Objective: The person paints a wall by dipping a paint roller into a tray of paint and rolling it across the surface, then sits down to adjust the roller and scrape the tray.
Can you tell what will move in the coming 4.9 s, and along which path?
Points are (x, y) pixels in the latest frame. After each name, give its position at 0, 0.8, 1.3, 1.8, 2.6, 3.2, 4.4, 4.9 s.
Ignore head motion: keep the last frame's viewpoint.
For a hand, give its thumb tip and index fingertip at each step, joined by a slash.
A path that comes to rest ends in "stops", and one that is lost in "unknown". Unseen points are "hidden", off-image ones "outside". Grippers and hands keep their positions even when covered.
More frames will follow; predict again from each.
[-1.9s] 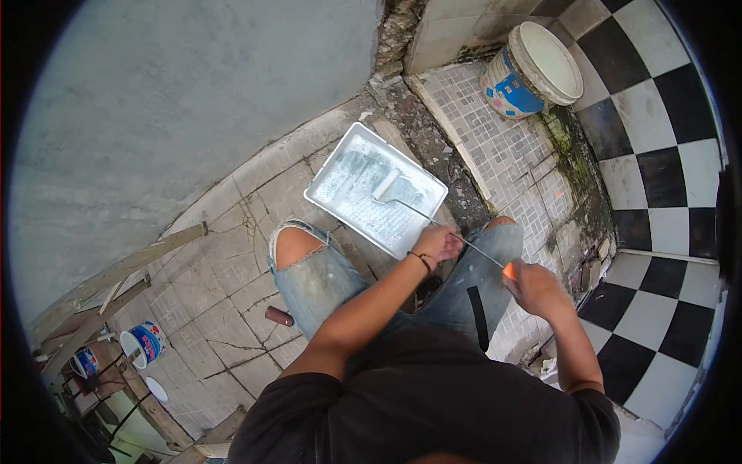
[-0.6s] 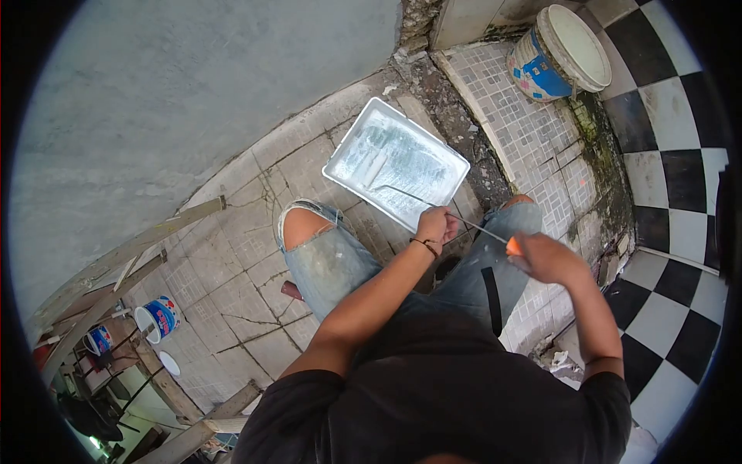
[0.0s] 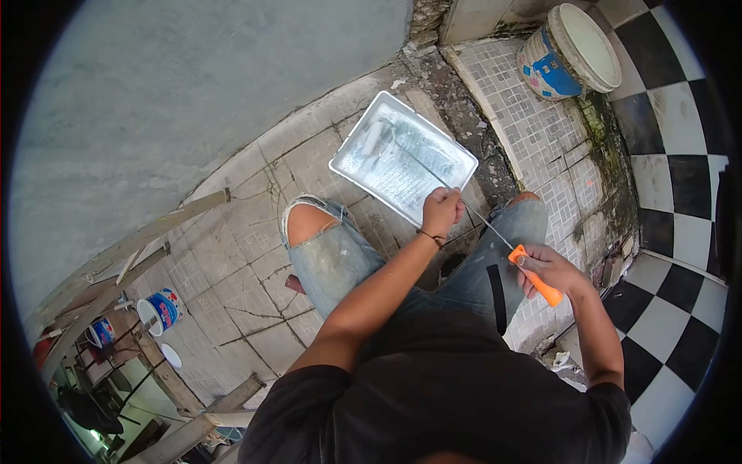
paint roller with orange handle: (457, 197) (447, 198) (444, 205) (500, 226) (454, 198) (480, 212) (490, 197) (483, 176)
left hand: (457, 190)/(458, 195) (369, 195)/(373, 195) (362, 188)/(361, 185) (361, 182)/(363, 180) (364, 175)/(365, 176) stops
right hand: (519, 259)/(519, 267) (499, 230)/(505, 246) (498, 241)/(505, 256) (564, 263)/(572, 277) (518, 246)/(526, 259) (547, 257)/(552, 268) (560, 238)/(565, 251) (543, 218)/(549, 230)

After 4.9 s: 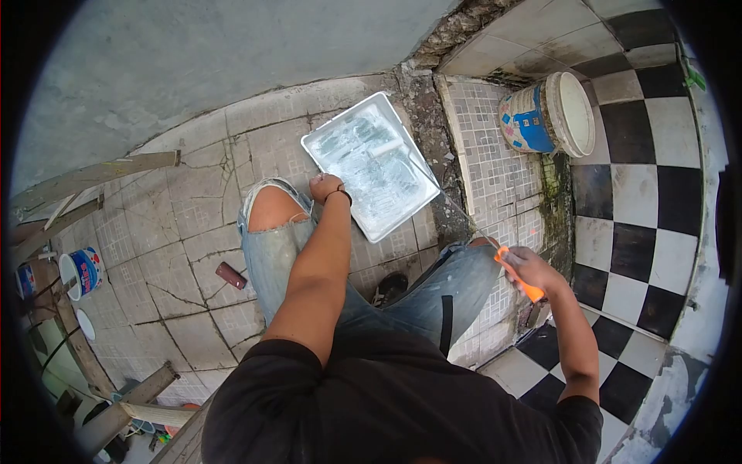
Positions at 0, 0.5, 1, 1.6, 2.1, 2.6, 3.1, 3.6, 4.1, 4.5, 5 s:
paint roller with orange handle: (453, 204) (439, 193) (418, 176) (439, 174) (449, 196) (453, 192) (494, 167) (534, 51) (549, 39) (613, 13) (532, 59)
left hand: (325, 174)/(324, 174) (325, 176)/(323, 175) (325, 173)/(321, 174) (328, 175)/(323, 176) (327, 179)/(323, 177) (332, 179)/(324, 175) (331, 177)/(322, 181) (369, 214)/(360, 203) (367, 241)/(360, 227) stops
right hand: (503, 255)/(505, 266) (495, 266)/(499, 246) (468, 242)/(462, 218) (491, 237)/(486, 216) (501, 261)/(493, 240) (501, 261)/(494, 237) (515, 287)/(513, 276) (530, 174)/(515, 169) (536, 148)/(527, 135) (594, 111)/(578, 93) (525, 156)/(518, 144)

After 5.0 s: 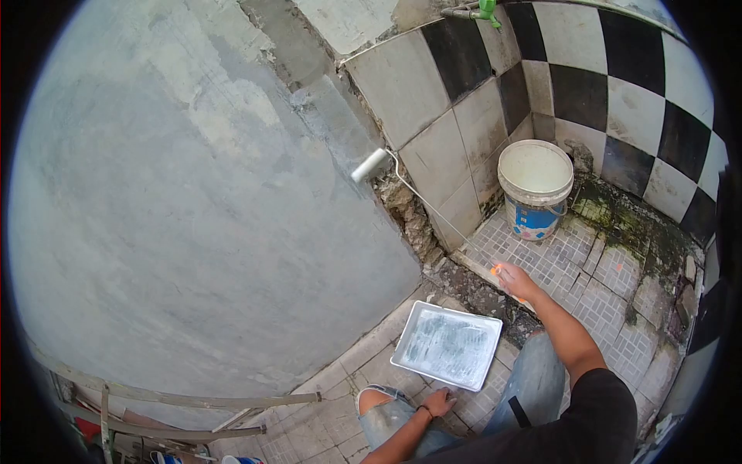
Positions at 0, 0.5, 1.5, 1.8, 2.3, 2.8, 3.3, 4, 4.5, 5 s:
paint roller with orange handle: (441, 216) (425, 203) (445, 216) (430, 232) (424, 236) (423, 221) (405, 189) (410, 207) (409, 194) (411, 199)
right hand: (497, 270)/(493, 265) (484, 262)/(477, 264) (504, 299)/(504, 298) (487, 316)/(493, 304) (468, 301)/(473, 291) (469, 290)/(476, 281) (460, 260)/(468, 249) (457, 278)/(465, 269) (460, 263)/(467, 253) (459, 271)/(467, 260)

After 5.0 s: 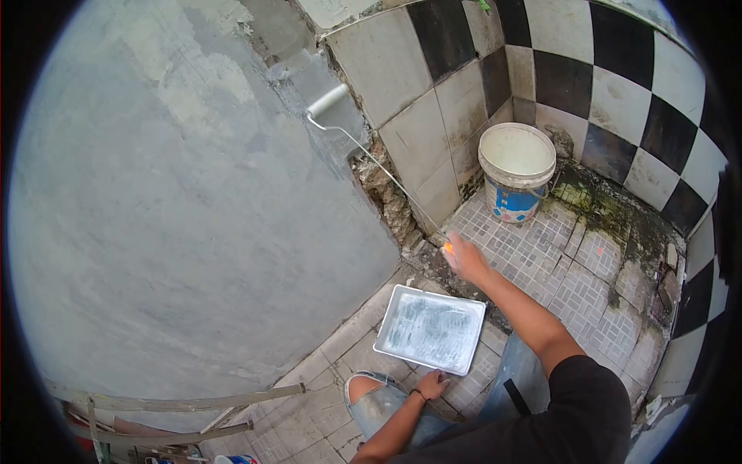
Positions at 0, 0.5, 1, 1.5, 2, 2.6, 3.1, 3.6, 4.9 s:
paint roller with orange handle: (392, 179) (405, 220) (401, 217) (377, 164) (389, 203) (367, 197) (348, 170) (342, 153) (340, 122)
right hand: (444, 253)/(451, 243) (453, 283)/(460, 274) (443, 284)/(449, 274) (442, 239)/(448, 228) (446, 275)/(452, 267) (425, 277)/(431, 267) (415, 262)/(424, 253) (397, 244)/(408, 234) (388, 218)/(399, 205)

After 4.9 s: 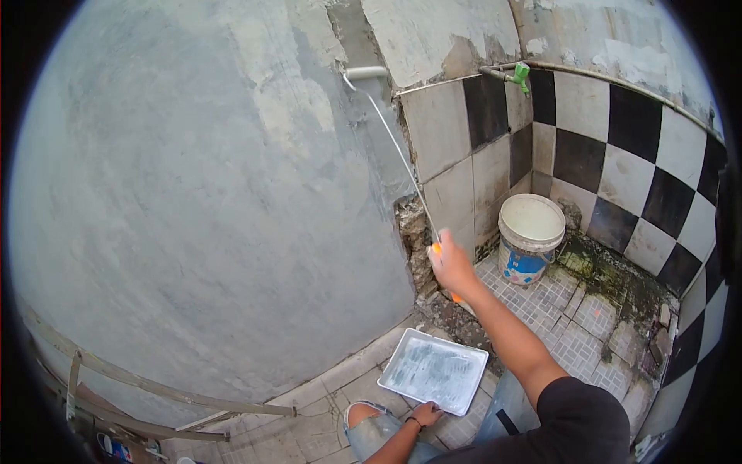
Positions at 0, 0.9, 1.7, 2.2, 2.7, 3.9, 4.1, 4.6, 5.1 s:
paint roller with orange handle: (408, 171) (428, 194) (416, 163) (416, 194) (407, 201) (422, 210) (427, 229) (406, 210) (393, 170)
right hand: (433, 255)/(442, 247) (464, 271)/(472, 262) (460, 242)/(466, 233) (459, 273)/(467, 266) (445, 286)/(453, 280) (473, 292)/(466, 294) (470, 301)/(467, 302) (446, 281)/(447, 279) (441, 240)/(445, 239)

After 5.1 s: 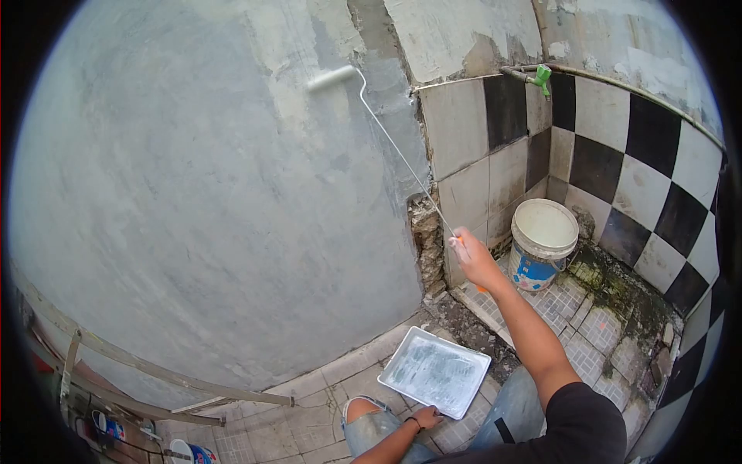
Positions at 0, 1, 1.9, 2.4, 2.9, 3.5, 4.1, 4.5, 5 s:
paint roller with orange handle: (408, 166) (382, 202) (359, 193) (369, 235) (355, 205) (340, 192) (402, 276) (396, 248) (390, 185)
right hand: (453, 241)/(456, 240) (426, 286)/(428, 283) (396, 274)/(398, 272) (405, 317)/(408, 314) (397, 292)/(401, 287) (374, 278)/(378, 277) (436, 351)/(437, 350) (432, 324)/(434, 323) (430, 265)/(433, 264)

